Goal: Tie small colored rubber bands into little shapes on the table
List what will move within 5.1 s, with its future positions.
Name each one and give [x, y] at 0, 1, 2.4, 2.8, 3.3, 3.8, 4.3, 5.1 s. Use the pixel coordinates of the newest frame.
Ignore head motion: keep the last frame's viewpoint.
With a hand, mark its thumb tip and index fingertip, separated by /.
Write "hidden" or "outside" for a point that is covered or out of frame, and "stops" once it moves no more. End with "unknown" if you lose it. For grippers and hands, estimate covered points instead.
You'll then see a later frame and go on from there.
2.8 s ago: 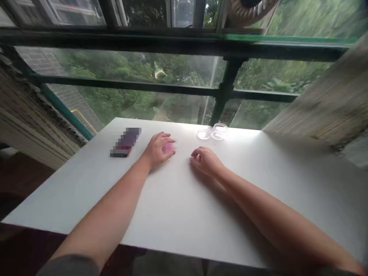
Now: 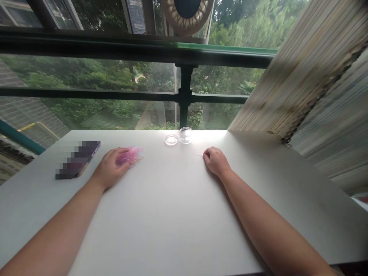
pale purple rubber band: hidden hidden hidden hidden hidden [140, 162] [173, 171] [179, 170]
left hand: [131, 162]/[130, 151] [124, 157]/[125, 151] [124, 156]/[126, 150] [131, 159]/[135, 155] [127, 158]/[130, 156] [136, 164]/[140, 163] [167, 171]/[171, 172] [177, 172]/[178, 172]
right hand: [205, 155]/[204, 156] [203, 159]/[201, 159] [143, 157]/[142, 155] [143, 157]/[140, 153] [142, 157]/[141, 154] [144, 164]/[142, 160] [179, 174]/[177, 172] [183, 174]/[181, 173]

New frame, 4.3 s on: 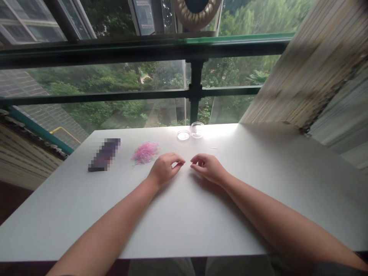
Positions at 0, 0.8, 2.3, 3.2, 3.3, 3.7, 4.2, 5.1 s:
pale purple rubber band: [188, 163] [193, 162] [192, 159] [196, 151] stops
left hand: [182, 163]/[186, 164] [192, 164]/[192, 164] [189, 161]/[190, 161] [190, 153]/[191, 151] [191, 153]/[192, 151] [162, 149]/[163, 146] [138, 151]/[140, 147] [140, 157]/[143, 152]
right hand: [193, 166]/[191, 164] [197, 165]/[195, 165] [197, 162]/[196, 162] [208, 151]/[205, 150] [209, 150]/[206, 150] [208, 152]/[205, 152] [206, 155]/[204, 154] [205, 156]/[204, 155]

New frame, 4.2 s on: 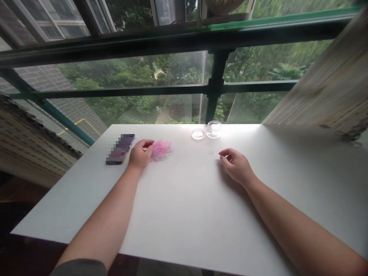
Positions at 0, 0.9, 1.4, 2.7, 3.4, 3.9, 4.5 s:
pale translucent rubber band: hidden hidden hidden [192, 162] [203, 171] stops
left hand: [152, 147]/[154, 143] [154, 154]/[156, 149] [154, 153]/[154, 150] [187, 166]/[189, 165] [198, 175]/[201, 175] [201, 175]/[201, 173] [200, 175]/[202, 178]
right hand: [222, 157]/[220, 156] [222, 158]/[220, 157] [221, 158]/[220, 157] [210, 169]/[209, 168] [209, 175]/[207, 174] [208, 174]/[206, 176] [206, 176]/[204, 177]

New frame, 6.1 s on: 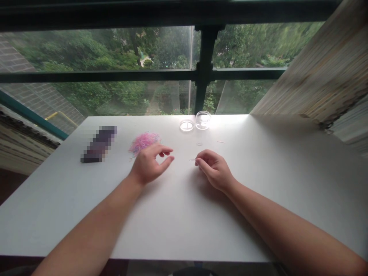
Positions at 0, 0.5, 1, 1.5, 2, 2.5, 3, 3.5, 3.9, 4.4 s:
left hand: [171, 158]/[172, 152] [187, 168]/[187, 168] [186, 165]/[188, 166] [187, 158]/[188, 158] [211, 94]/[209, 98] [194, 144]/[195, 144] [195, 145]/[196, 144] [199, 144]/[198, 144] [196, 141]/[195, 141] [196, 141]/[195, 142]
right hand: [198, 161]/[198, 164] [194, 164]/[193, 168] [194, 164]/[193, 167] [207, 153]/[206, 152] [209, 149]/[209, 143] stops

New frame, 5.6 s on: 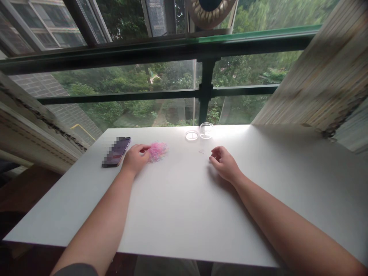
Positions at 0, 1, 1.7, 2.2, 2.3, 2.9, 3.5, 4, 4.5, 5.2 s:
pink rubber band: hidden hidden [186, 165] [192, 169] [192, 168] [192, 169] [192, 170] [192, 171] [223, 151] [223, 151]
left hand: [148, 152]/[150, 148] [153, 152]/[154, 149] [181, 165]/[184, 162] [188, 170]/[190, 169] [188, 171]/[190, 169] [189, 171]/[191, 169] [188, 171]/[190, 170] [189, 172]/[190, 171] [183, 169]/[184, 170] [183, 169]/[184, 170]
right hand: [211, 158]/[212, 154] [212, 158]/[213, 154] [197, 174]/[195, 170] [197, 172]/[196, 173] [198, 172]/[196, 173] [197, 172]/[197, 172] [198, 172]/[198, 173] [199, 173]/[197, 175] [229, 153]/[227, 154] [229, 151]/[227, 152]

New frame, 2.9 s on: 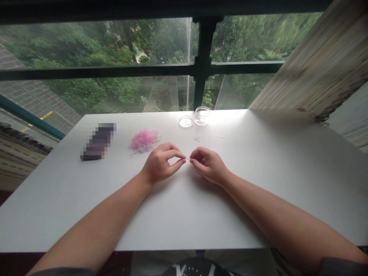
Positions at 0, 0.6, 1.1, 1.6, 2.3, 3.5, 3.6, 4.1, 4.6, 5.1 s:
pink rubber band: [188, 159] [188, 160] [188, 160] [220, 138] stops
left hand: [184, 161]/[186, 159] [183, 161]/[185, 160] [184, 161]/[185, 161] [178, 159]/[178, 159] [178, 159]/[178, 159] [167, 151]/[168, 152] [159, 146]/[160, 146] [147, 144]/[150, 139] [152, 144]/[151, 139] [155, 146]/[158, 143]
right hand: [193, 161]/[192, 161] [194, 162]/[193, 163] [194, 162]/[193, 164] [225, 140]/[223, 140] [225, 138]/[223, 139] [224, 136]/[222, 137] [225, 135]/[224, 135] [210, 149]/[209, 150] [205, 154]/[205, 156] [206, 154]/[205, 156]

